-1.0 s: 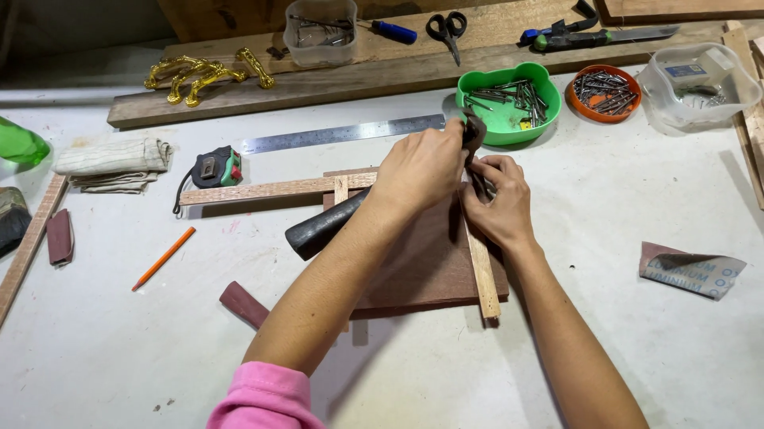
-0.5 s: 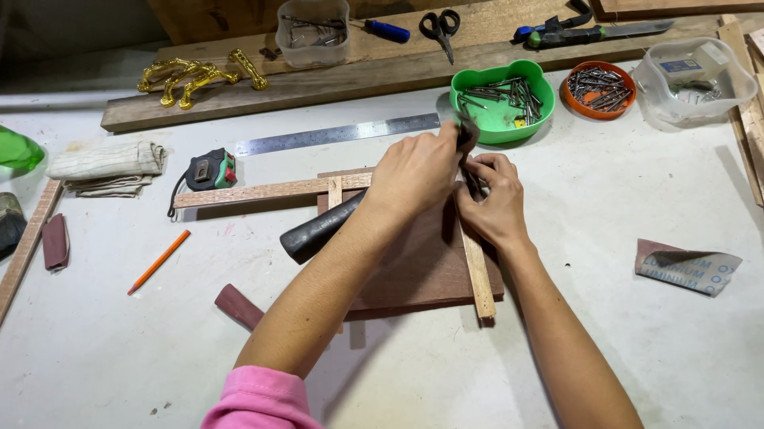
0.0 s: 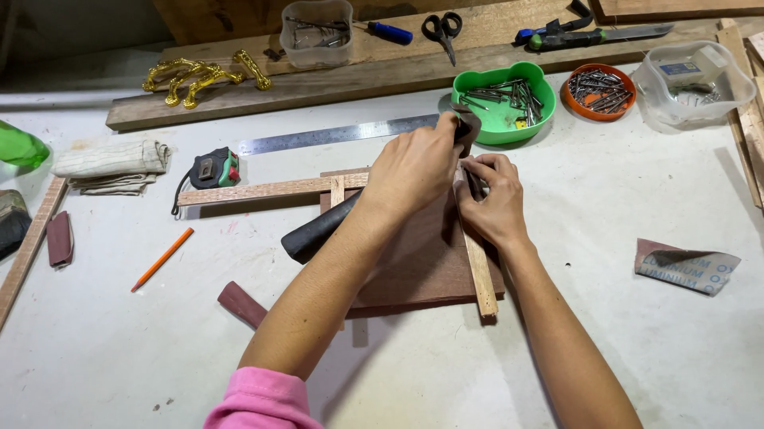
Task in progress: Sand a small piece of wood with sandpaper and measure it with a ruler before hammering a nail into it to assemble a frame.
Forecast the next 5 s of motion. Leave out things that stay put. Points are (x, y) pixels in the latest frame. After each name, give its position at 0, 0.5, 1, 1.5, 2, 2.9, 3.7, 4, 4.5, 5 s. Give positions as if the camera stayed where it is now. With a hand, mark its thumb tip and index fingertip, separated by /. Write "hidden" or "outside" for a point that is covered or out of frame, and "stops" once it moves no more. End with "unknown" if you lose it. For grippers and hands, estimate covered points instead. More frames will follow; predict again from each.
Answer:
claw hammer with black handle: (386, 191) (383, 190) (356, 189) (366, 199) (375, 200) (371, 197) (368, 197) (364, 195) (377, 190) (382, 190)
left hand: (455, 146)/(442, 131) (452, 144)/(437, 126) (416, 138)/(400, 122) (385, 176)/(394, 149) (398, 175)/(405, 156) (397, 165)/(403, 155) (394, 164)/(401, 156) (391, 166)/(398, 154) (437, 156)/(424, 143) (443, 151)/(429, 146)
right hand: (464, 184)/(465, 164) (462, 182)/(465, 161) (451, 186)/(462, 166) (449, 179)/(464, 157) (451, 179)/(466, 162) (453, 178)/(463, 153) (449, 177)/(465, 156) (447, 179)/(467, 156) stops

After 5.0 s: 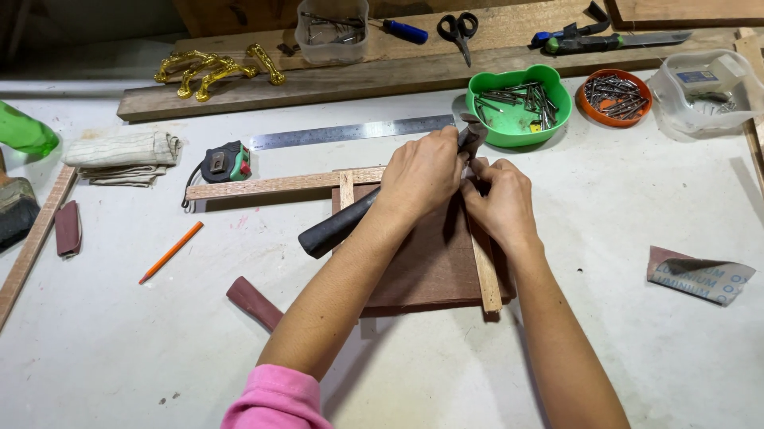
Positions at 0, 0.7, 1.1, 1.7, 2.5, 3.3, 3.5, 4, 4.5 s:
claw hammer with black handle: (395, 188) (399, 197) (443, 208) (544, 190) (596, 163) (598, 166) (613, 168) (619, 162) (619, 162)
left hand: (459, 152)/(445, 146) (461, 169)/(449, 154) (509, 201)/(512, 165) (623, 191)/(642, 175) (663, 170)/(691, 148) (674, 175)/(702, 149) (694, 199)/(724, 173) outside outside
right hand: (465, 183)/(473, 168) (476, 183)/(487, 152) (523, 207)/(549, 160) (659, 204)/(672, 171) (707, 174)/(713, 144) (704, 179)/(711, 154) (719, 202)/(725, 177) outside outside

